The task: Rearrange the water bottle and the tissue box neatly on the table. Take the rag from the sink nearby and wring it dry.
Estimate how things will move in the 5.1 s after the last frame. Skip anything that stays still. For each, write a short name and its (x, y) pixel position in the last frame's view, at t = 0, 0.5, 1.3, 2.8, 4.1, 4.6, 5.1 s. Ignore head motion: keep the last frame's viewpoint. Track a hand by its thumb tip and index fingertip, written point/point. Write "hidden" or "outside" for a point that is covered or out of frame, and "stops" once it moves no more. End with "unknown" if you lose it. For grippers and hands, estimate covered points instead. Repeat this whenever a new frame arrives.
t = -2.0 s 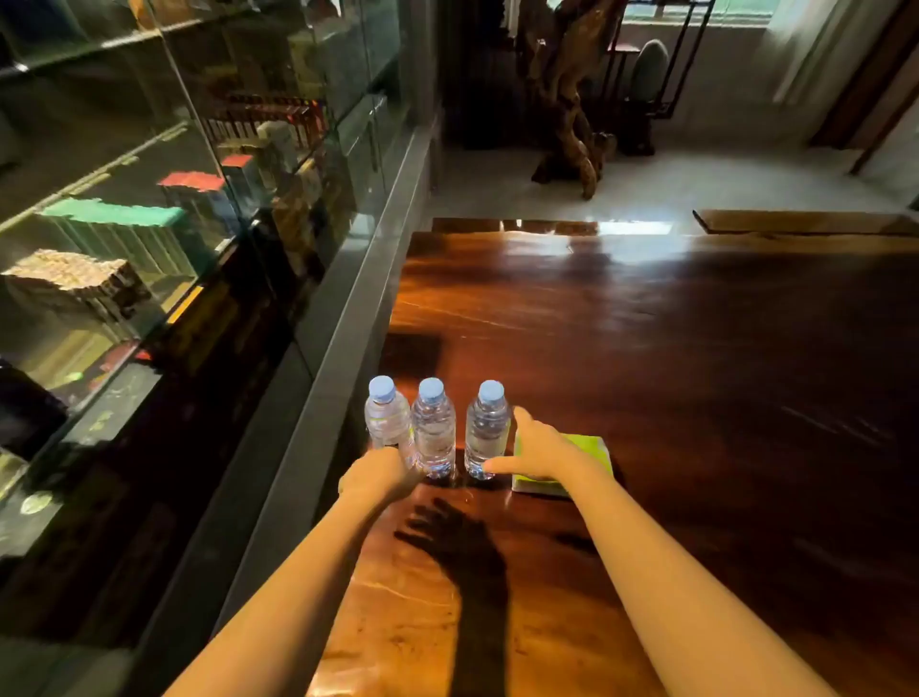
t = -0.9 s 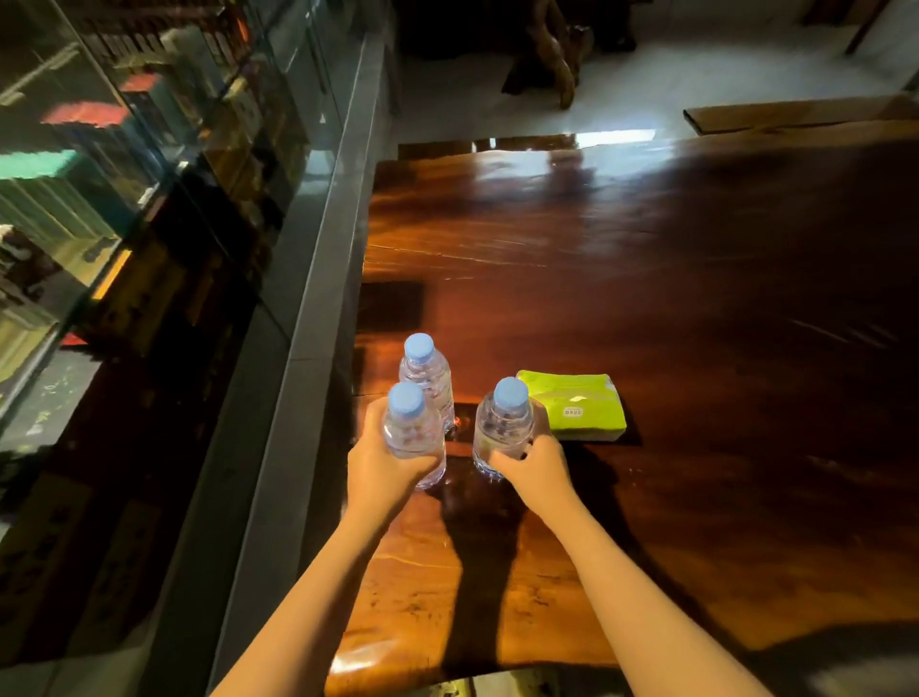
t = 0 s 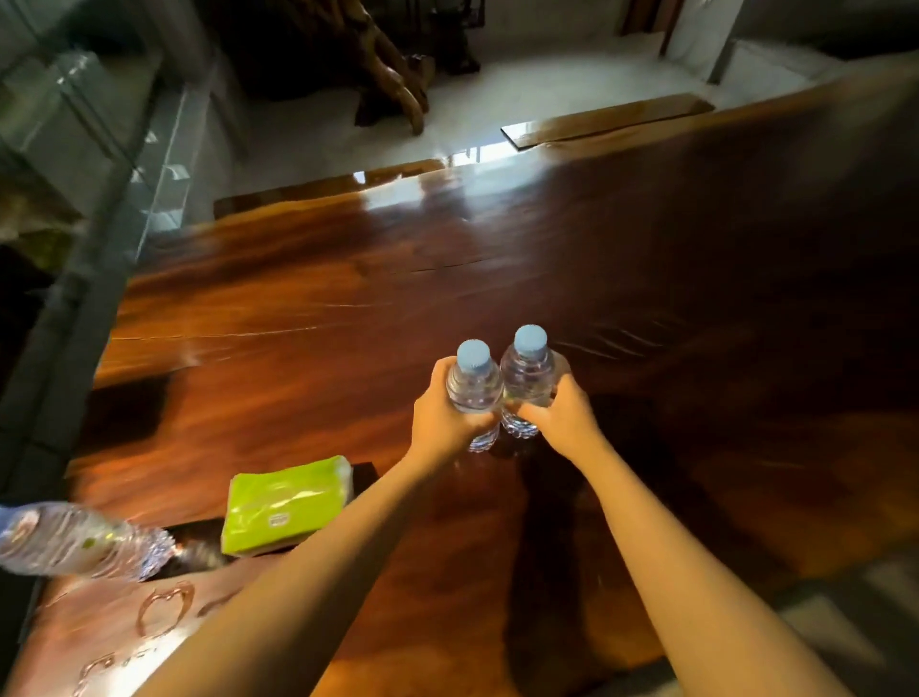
clear water bottle with blue cap: (475, 394) (500, 354) stops
clear water bottle with blue cap: (79, 543) (79, 543) (79, 543) (373, 461) (507, 434) stops
clear water bottle with blue cap: (527, 379) (551, 348) (539, 353) stops
green tissue pack: (287, 506) (287, 506) (287, 506) (507, 456) (569, 450) stops
left hand: (506, 411)/(473, 367) (530, 366)/(499, 331) (256, 549)/(259, 536) (398, 487)/(358, 428) (395, 428)/(371, 394) outside unknown
right hand: (506, 405)/(531, 362) (526, 375)/(549, 334) (316, 544)/(325, 466) (507, 490)/(489, 417) (527, 369)/(535, 345) outside unknown

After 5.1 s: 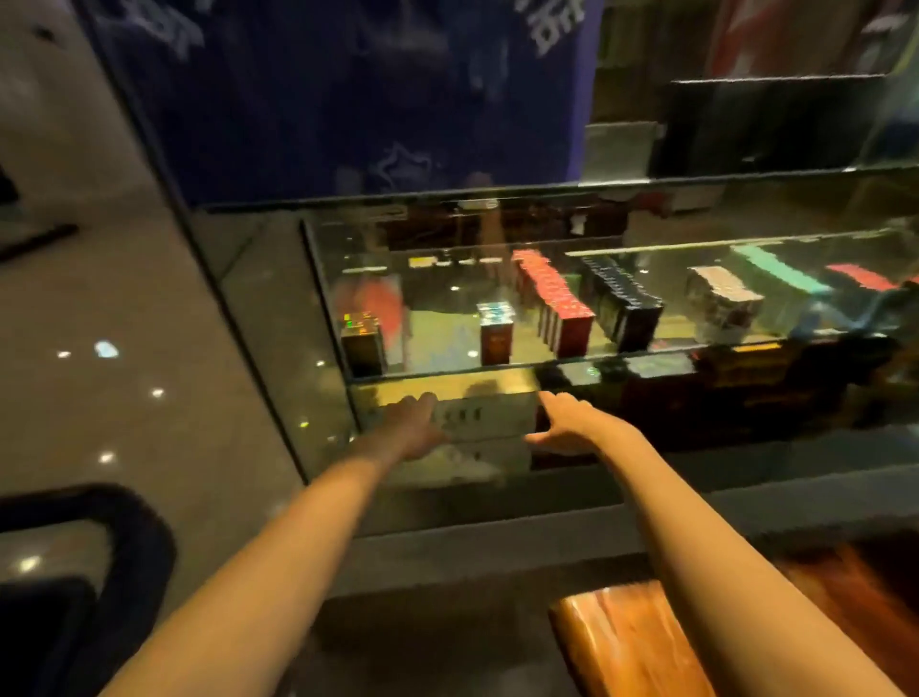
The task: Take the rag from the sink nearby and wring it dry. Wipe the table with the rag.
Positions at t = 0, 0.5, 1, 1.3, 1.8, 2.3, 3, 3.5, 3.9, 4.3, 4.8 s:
dark gray rag: hidden outside outside outside outside outside (434, 434) (771, 504) (913, 678) outside outside
left hand: (448, 436)/(435, 407) outside outside outside outside outside (425, 411)/(431, 406) (767, 485)/(770, 491) (917, 653)/(907, 659) outside (805, 696)/(814, 678)
right hand: (517, 439)/(537, 400) (117, 557)/(131, 486) outside outside outside outside (452, 408)/(452, 408) (795, 506)/(785, 497) outside outside outside

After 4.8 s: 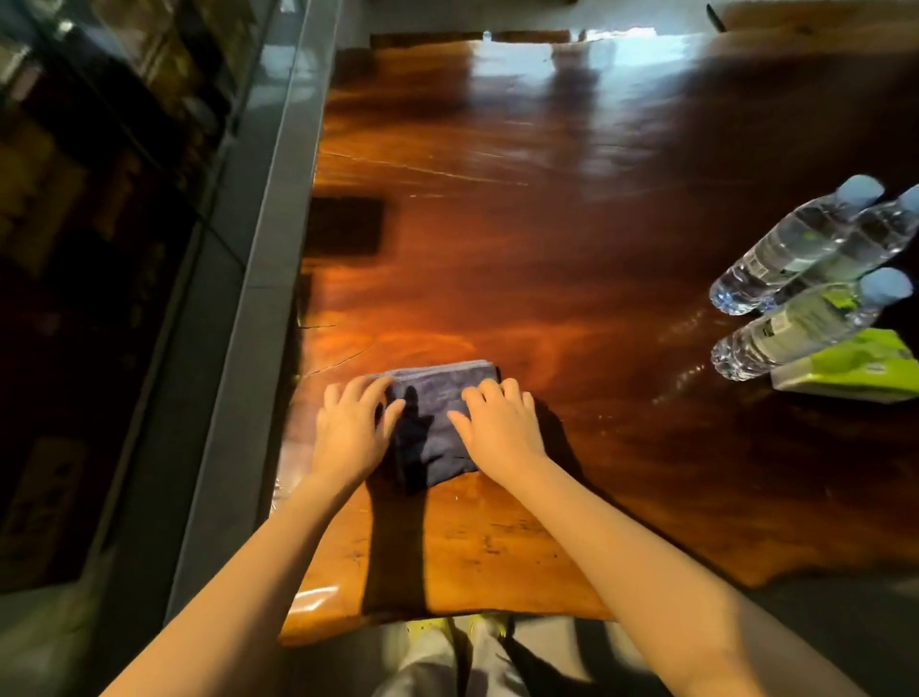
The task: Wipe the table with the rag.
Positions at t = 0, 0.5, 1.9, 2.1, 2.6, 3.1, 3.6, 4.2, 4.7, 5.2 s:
dark gray rag: (435, 421) (397, 469) (500, 328) (530, 337) (538, 375) (389, 389) (372, 434) (617, 424) (591, 467) (389, 497)
left hand: (398, 404)/(388, 381) (351, 472)/(328, 428) (365, 457)/(337, 417) (365, 457)/(336, 415) (362, 458)/(334, 415) (359, 455)/(325, 413) (378, 501)/(320, 456) (603, 505)/(560, 455) (545, 528)/(500, 479) (340, 532)/(308, 494)
right hand: (453, 409)/(467, 393) (358, 499)/(352, 445) (466, 329)/(476, 293) (495, 336)/(509, 300) (499, 364)/(530, 333) (346, 383)/(377, 345) (328, 436)/(340, 389) (569, 430)/(571, 389) (538, 472)/(553, 420) (344, 506)/(359, 447)

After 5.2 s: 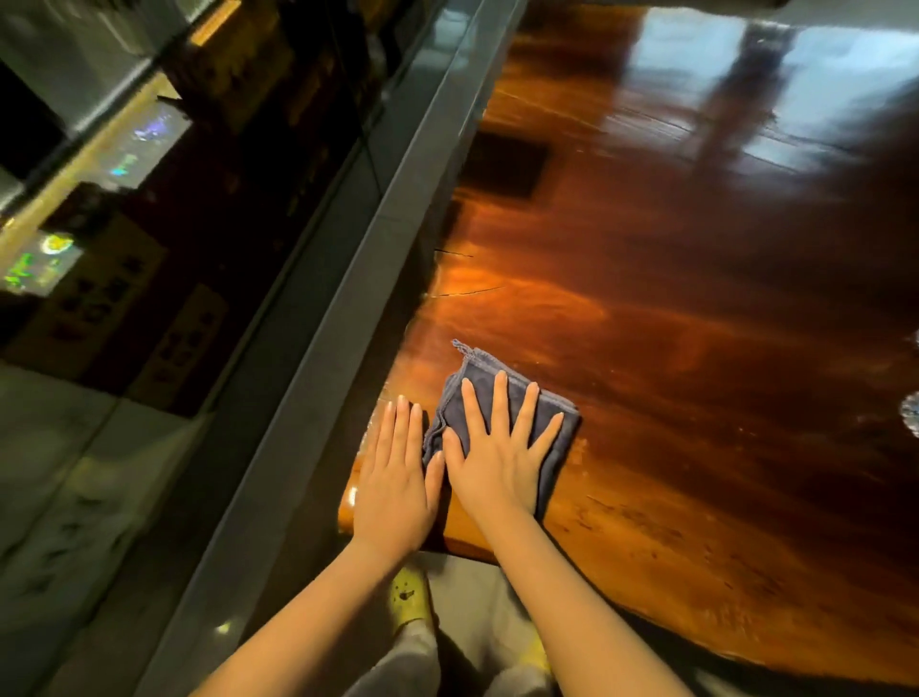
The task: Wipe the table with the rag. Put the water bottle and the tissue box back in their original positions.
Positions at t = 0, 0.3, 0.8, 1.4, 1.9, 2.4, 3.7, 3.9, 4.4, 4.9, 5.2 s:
clear water bottle with blue cap: outside outside outside outside outside (839, 256) (453, 213) stops
clear water bottle with blue cap: (910, 412) (910, 412) (910, 412) (910, 412) outside (882, 325) (525, 241) (531, 241) (519, 244) stops
dark gray rag: (501, 430) (479, 423) (490, 386) stops
left hand: (441, 449)/(415, 405) (424, 447)/(405, 398) (454, 451)/(415, 400) outside outside (892, 285)/(872, 226) (471, 236)/(455, 184) (480, 245)/(460, 186) (605, 321)/(587, 276) (888, 361)/(884, 302) outside
right hand: (446, 427)/(473, 377) (430, 424)/(456, 374) (627, 470)/(674, 429) outside outside (897, 328)/outside (493, 250)/(516, 240) (498, 249)/(526, 247) (642, 314)/(680, 276) outside outside

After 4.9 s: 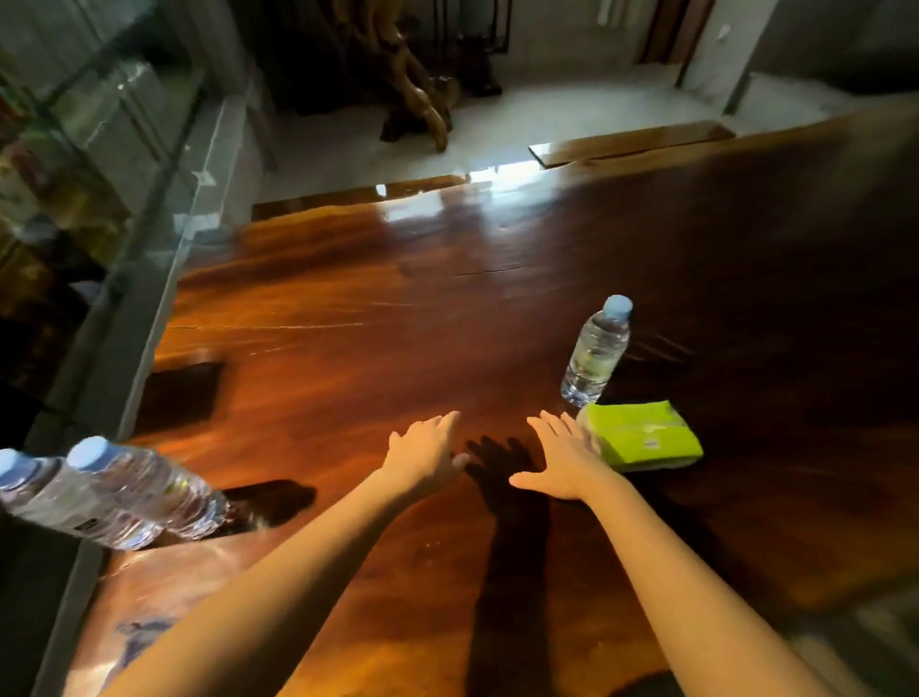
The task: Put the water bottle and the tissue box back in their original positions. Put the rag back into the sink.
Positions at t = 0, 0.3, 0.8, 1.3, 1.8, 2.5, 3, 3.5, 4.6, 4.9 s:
clear water bottle with blue cap: (596, 352) (596, 352) (590, 357) (558, 368) (350, 419) (255, 458) (247, 460) (236, 464) stops
green tissue pack: (642, 435) (642, 435) (617, 444) (606, 436) (457, 438) (353, 464) (322, 475) (228, 533) stops
dark gray rag: (144, 639) (144, 639) (144, 639) (144, 639) (144, 639) (144, 639) (144, 639) outside outside outside
left hand: (469, 454)/(457, 408) (547, 421)/(533, 359) (624, 368)/(598, 309) (592, 373)/(566, 332) (371, 423)/(338, 386) (263, 462)/(232, 426) (255, 480)/(224, 432) outside/(150, 674) outside outside
right hand: (510, 474)/(530, 412) (588, 463)/(603, 388) (631, 479)/(609, 400) (611, 454)/(594, 399) (461, 464)/(437, 407) (360, 497)/(350, 429) (329, 510)/(338, 421) outside/(180, 658) outside outside

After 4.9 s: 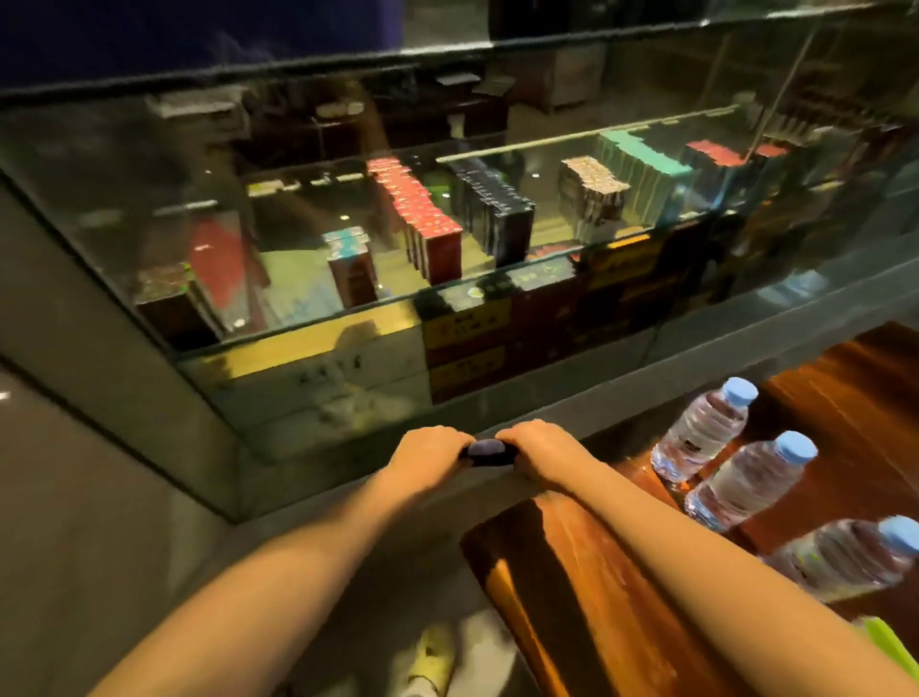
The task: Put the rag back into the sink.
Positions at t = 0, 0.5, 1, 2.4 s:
dark gray rag: (488, 453) (61, 526) outside outside
left hand: (476, 455)/(476, 450) (67, 536)/(68, 539) outside outside
right hand: (510, 457)/(496, 444) (134, 483)/(120, 493) outside outside

